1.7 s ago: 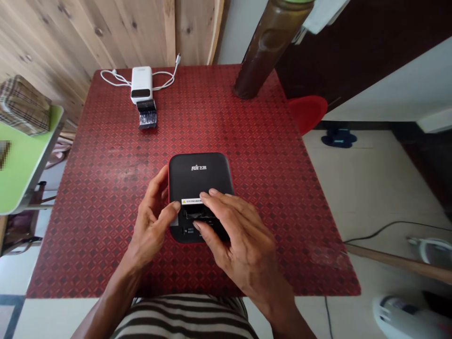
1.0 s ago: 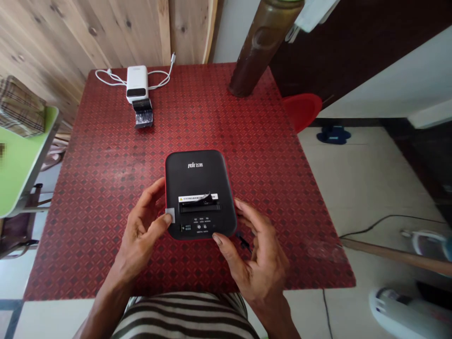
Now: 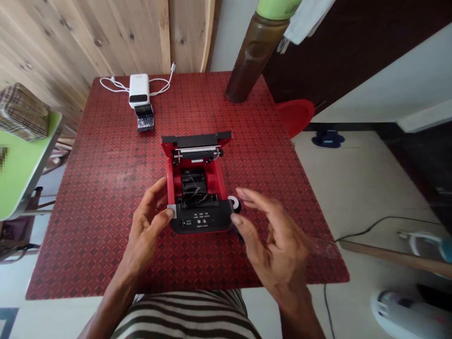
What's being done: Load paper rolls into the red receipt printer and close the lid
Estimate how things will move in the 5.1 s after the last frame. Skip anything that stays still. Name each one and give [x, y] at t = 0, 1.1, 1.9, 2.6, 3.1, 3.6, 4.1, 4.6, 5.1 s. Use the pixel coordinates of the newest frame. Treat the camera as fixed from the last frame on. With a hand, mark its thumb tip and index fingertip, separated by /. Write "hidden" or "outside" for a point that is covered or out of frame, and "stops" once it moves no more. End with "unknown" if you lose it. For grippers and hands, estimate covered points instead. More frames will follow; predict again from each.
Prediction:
black paper roll with white ends: [194, 184] [193, 184] [200, 186] [232, 163] [225, 169] stops
black paper roll with white ends: [234, 204] [234, 204] [234, 204] [234, 204] [234, 204] [232, 201] [253, 197] [191, 182] [191, 184]
right hand: [232, 213]/[237, 189] [192, 175]/[184, 173] [203, 190]/[194, 188] [226, 166]/[233, 164] [227, 181]/[225, 167] [230, 205]/[223, 199] [238, 207]/[239, 185] [199, 185]/[188, 191] [192, 176]/[187, 184]

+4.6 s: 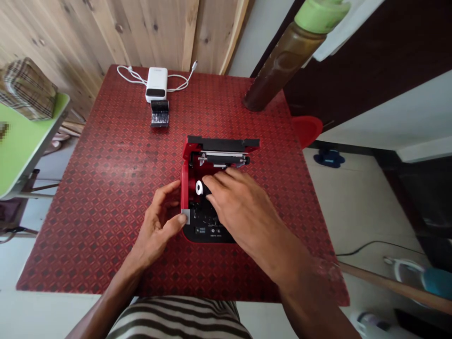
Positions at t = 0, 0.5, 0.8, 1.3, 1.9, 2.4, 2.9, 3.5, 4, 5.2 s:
left hand: [187, 211]/[184, 184] [187, 211]/[183, 183] [187, 211]/[183, 183] [187, 211]/[184, 183] [163, 136]/[172, 133] [205, 142]/[202, 144] [195, 184]/[179, 160] [194, 194]/[185, 170] [190, 211]/[182, 180] [184, 207]/[183, 179]
right hand: [213, 191]/[201, 196] [205, 180]/[198, 187] [213, 184]/[191, 180] [209, 200]/[205, 212] [222, 200]/[212, 202] [237, 223]/[221, 218] [239, 222]/[225, 215] [232, 216]/[220, 215] [239, 242]/[246, 219] [243, 217]/[234, 205]

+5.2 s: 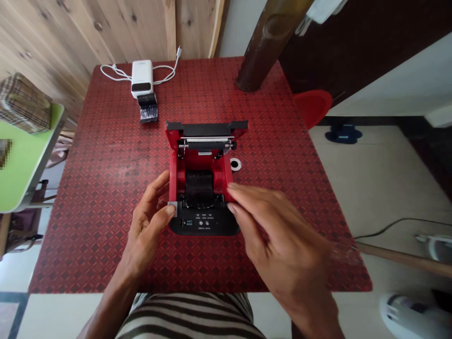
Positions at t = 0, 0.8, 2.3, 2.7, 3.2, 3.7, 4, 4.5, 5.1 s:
black paper roll with white ends: [235, 165] [235, 165] [236, 167] [273, 170] [256, 178] [200, 178] [194, 177] stops
black paper roll with white ends: [199, 184] [193, 178] [240, 209] [240, 209] hidden hidden hidden hidden hidden
right hand: [235, 205]/[222, 193] [199, 180]/[191, 184] [229, 175]/[228, 163] [259, 178]/[262, 164] [240, 197]/[248, 175] [208, 181]/[198, 173] [209, 177]/[195, 179] [201, 175]/[186, 171] [199, 188]/[199, 203]

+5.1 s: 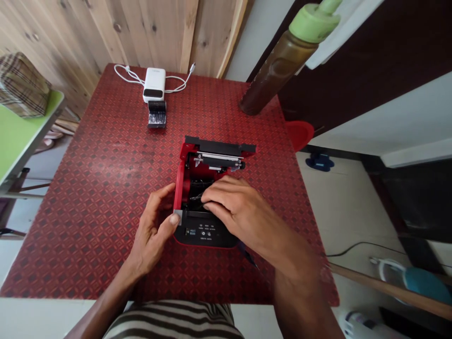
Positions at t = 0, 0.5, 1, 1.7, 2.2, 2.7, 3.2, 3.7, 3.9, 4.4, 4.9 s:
black paper roll with white ends: [201, 190] [203, 194] hidden hidden hidden hidden [205, 195] [198, 191] [197, 190] [200, 188] [281, 178]
left hand: [177, 210]/[177, 186] [186, 145]/[190, 133] [189, 191]/[176, 166] [188, 195]/[180, 173] [179, 210]/[178, 184] [180, 207]/[178, 183] [181, 210]/[180, 183] [181, 210]/[178, 185] [182, 211]/[179, 185] [181, 210]/[178, 185] [177, 210]/[176, 183]
right hand: [204, 198]/[203, 213] [222, 212]/[212, 219] [226, 221]/[213, 223] [220, 221]/[219, 203] [230, 235]/[244, 211] [228, 235]/[244, 210] [242, 216]/[236, 204] [199, 191]/[191, 192] [201, 181]/[191, 180] [202, 187]/[196, 191] [273, 178]/[281, 175]

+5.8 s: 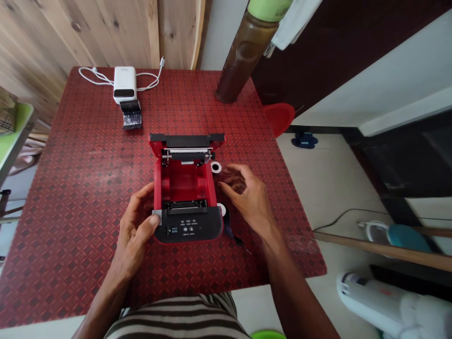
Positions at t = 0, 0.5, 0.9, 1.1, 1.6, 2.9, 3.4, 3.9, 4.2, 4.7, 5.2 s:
black paper roll with white ends: [222, 211] [221, 209] [250, 218] [189, 194] [180, 187] [178, 186] [181, 190] hidden hidden hidden hidden
left hand: [156, 211]/[155, 185] [155, 211]/[154, 185] [157, 210]/[157, 184] [159, 210]/[158, 185] [159, 210]/[159, 187] [159, 211]/[158, 187] [148, 142]/[161, 134] [165, 190]/[155, 168] [166, 193]/[161, 171] [157, 200]/[157, 177] [159, 207]/[156, 181]
right hand: [219, 182]/[221, 170] [220, 213]/[209, 205] [241, 221]/[231, 203] [195, 198]/[182, 191] [187, 182]/[179, 187] [186, 194]/[184, 208] [199, 212]/[189, 219] [200, 215]/[194, 218] [195, 217]/[192, 219] [204, 221]/[200, 208] [217, 223]/[219, 199]

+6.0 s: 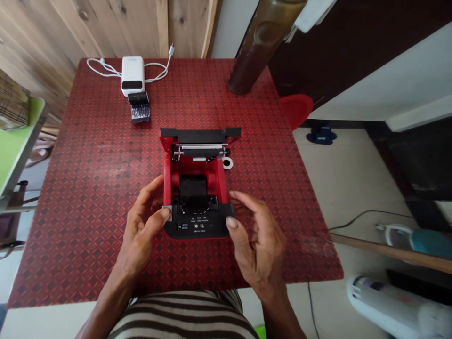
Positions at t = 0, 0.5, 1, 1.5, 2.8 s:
black paper roll with white ends: [194, 189] [187, 189] [190, 186] [226, 183] [233, 209]
right hand: [231, 215]/[232, 193] [190, 190]/[180, 187] [191, 176]/[180, 178] [220, 188]/[217, 175] [240, 181]/[240, 165]

